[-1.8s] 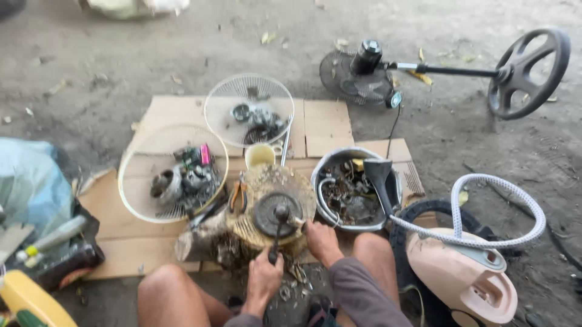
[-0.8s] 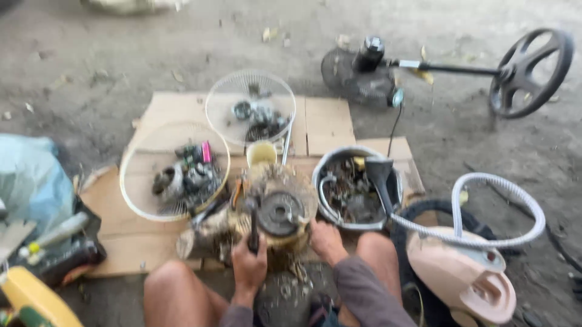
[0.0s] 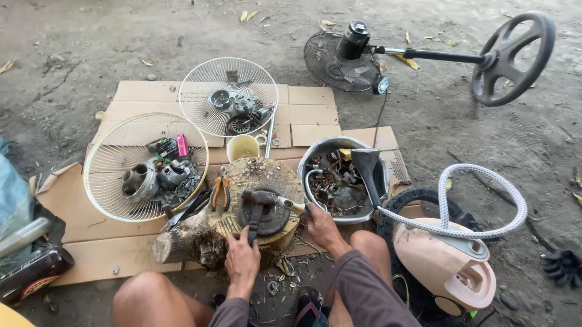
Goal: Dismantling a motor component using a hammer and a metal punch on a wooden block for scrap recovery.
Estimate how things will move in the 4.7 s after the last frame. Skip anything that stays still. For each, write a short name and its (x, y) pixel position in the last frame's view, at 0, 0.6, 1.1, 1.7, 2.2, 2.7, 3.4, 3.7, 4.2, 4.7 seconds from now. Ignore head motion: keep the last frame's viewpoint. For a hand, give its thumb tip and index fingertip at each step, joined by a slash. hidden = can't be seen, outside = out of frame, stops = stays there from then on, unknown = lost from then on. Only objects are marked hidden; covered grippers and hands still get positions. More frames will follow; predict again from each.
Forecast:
metal faucet-like fitting: (295, 207) (289, 209) (292, 205) (292, 205) (296, 197) (290, 206) (267, 232) (267, 233) (270, 225) (281, 222)
orange-handled pliers: (221, 191) (221, 191) (221, 191) (221, 191) (221, 191) (221, 191) (221, 191) (221, 191) (221, 191) (211, 184)
left hand: (254, 242)/(247, 227) (250, 197)/(249, 193) (245, 176)/(242, 171) (276, 207)/(275, 193) (249, 224)/(251, 217) (246, 234)/(247, 220) (254, 242)/(247, 222) (256, 241)/(249, 226) (256, 236)/(251, 221) (223, 203)/(217, 189)
right hand: (306, 215)/(303, 216) (299, 216)/(301, 216) (302, 209)/(306, 211) (301, 212)/(305, 212) (307, 207)/(309, 206) (300, 216)/(297, 219) (276, 242)/(271, 234) (275, 241)/(270, 239) (281, 231)/(281, 231) (291, 232)/(292, 231)

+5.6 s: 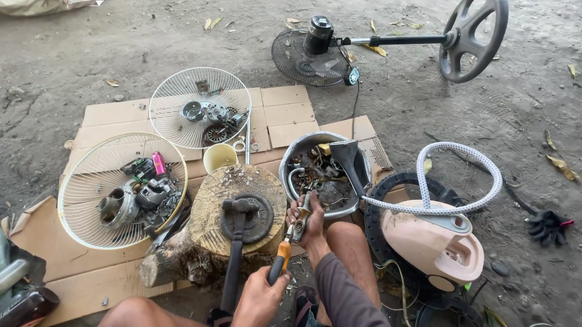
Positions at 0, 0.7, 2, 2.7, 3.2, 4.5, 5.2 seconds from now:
metal faucet-like fitting: (302, 218) (290, 217) (287, 218) (280, 224) (289, 222) (251, 211) (264, 211)
orange-handled pliers: (283, 253) (279, 257) (275, 264) (275, 264) (269, 265) (230, 263) (252, 246)
left hand: (286, 277)/(286, 283) (278, 281)/(282, 291) (271, 293)/(278, 282) (279, 286)/(286, 280) (275, 286)/(281, 284) (246, 281)/(251, 269) (263, 261)/(261, 255)
right hand: (316, 191)/(304, 204) (293, 196)/(285, 212) (292, 195)/(283, 212) (282, 203)/(274, 222) (296, 195)/(285, 212) (265, 223)/(259, 205) (270, 223)/(267, 208)

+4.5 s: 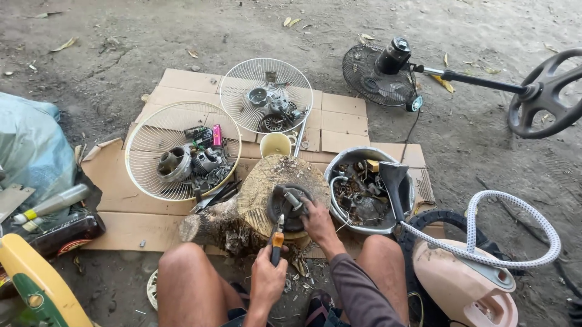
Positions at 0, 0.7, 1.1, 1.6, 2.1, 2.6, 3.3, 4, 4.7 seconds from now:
metal faucet-like fitting: (294, 200) (306, 204) (317, 203) (333, 198) (331, 200) (324, 203) (304, 203) (318, 201) (332, 199)
orange-handled pliers: (277, 239) (293, 230) (287, 222) (308, 221) (310, 225) (312, 229) (284, 211) (284, 206) (306, 217)
left hand: (282, 261)/(287, 252) (296, 249)/(295, 243) (281, 239)/(280, 230) (305, 237)/(305, 240) (302, 246)/(305, 232) (300, 248)/(300, 234) (283, 229)/(278, 226) (285, 224)/(285, 220) (299, 234)/(300, 223)
right hand: (304, 215)/(302, 196) (308, 216)/(310, 201) (314, 215)/(323, 199) (341, 203)/(329, 199) (337, 203)/(331, 192) (331, 208)/(322, 201) (313, 220)/(307, 200) (315, 215)/(320, 203) (332, 211)/(338, 190)

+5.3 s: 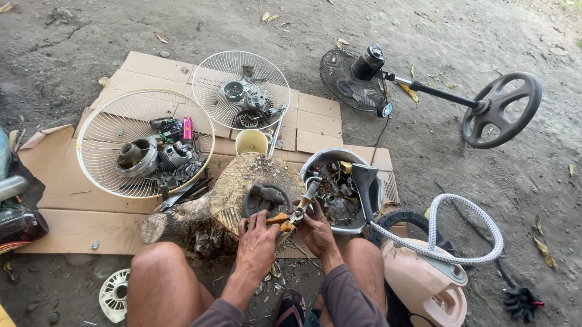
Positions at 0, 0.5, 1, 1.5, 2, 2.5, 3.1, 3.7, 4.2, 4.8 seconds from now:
metal faucet-like fitting: (306, 201) (302, 201) (299, 206) (305, 202) (306, 202) (301, 203) (312, 207) (306, 214) (308, 205) (300, 215)
orange-handled pliers: (283, 222) (280, 227) (285, 229) (278, 228) (285, 237) (285, 235) (256, 212) (224, 200) stops
left hand: (272, 242)/(276, 228) (264, 239)/(267, 235) (277, 245)/(283, 246) (268, 248)/(271, 234) (278, 256)/(278, 246) (283, 252)/(292, 251) (261, 232)/(257, 234) (232, 219)/(224, 208) (256, 241)/(248, 222) (254, 245)/(244, 222)
right hand: (305, 215)/(310, 194) (302, 216)/(305, 194) (307, 210)/(301, 202) (314, 207)/(307, 197) (312, 206)/(307, 195) (308, 207)/(302, 196) (324, 202)/(314, 199) (316, 207)/(315, 203) (299, 208)/(305, 203) (299, 223)/(306, 217)

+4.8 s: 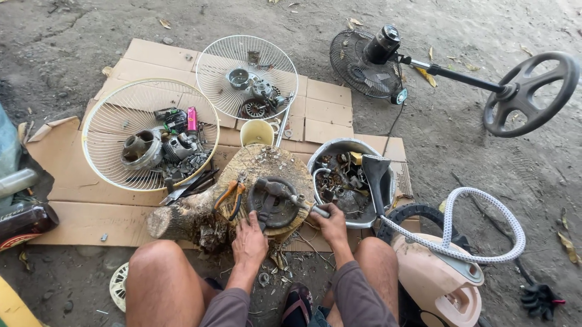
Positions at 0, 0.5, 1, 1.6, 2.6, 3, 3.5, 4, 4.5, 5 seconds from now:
black-handled hammer: (261, 220) (266, 217) (267, 216) (270, 215) (309, 219) (307, 219) (299, 223) (352, 205) (316, 213) (294, 231)
metal faucet-like fitting: (309, 206) (309, 198) (303, 202) (301, 204) (293, 205) (290, 203) (289, 203) (292, 204) stops
left hand: (262, 237)/(251, 213) (259, 235)/(248, 207) (258, 237)/(248, 206) (256, 232)/(247, 213) (275, 241)/(271, 242) (277, 241)/(273, 237) (270, 244)/(266, 243) (289, 232)/(283, 224) (281, 230)/(279, 230) (264, 255)/(264, 258)
right hand: (308, 215)/(315, 208) (312, 212)/(309, 210) (308, 213)/(307, 212) (308, 214)/(309, 218) (294, 221)/(301, 229) (290, 217)/(295, 226) (290, 218)/(299, 227) (294, 217)/(305, 223) (289, 225)/(297, 234) (291, 229)/(298, 231)

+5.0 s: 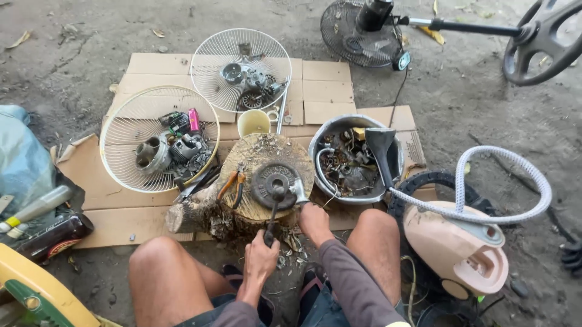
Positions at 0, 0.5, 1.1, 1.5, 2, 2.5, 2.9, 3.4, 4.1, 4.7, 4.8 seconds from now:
metal faucet-like fitting: (299, 193) (297, 194) (299, 193) (297, 194) (299, 197) (296, 191) (298, 192) (291, 192) (318, 196) (314, 190) (313, 190)
left hand: (272, 241)/(273, 243) (280, 228)/(279, 231) (269, 237)/(267, 238) (269, 235)/(269, 240) stops
right hand: (301, 213)/(309, 215) (297, 213)/(305, 217) (296, 209)/(302, 214) (294, 216)/(297, 213) (289, 217)/(291, 216) (290, 212)/(288, 206) (290, 212)/(291, 209) (287, 210)/(291, 211) (318, 202)/(328, 214) (316, 185)/(328, 203) (313, 179)/(327, 202)

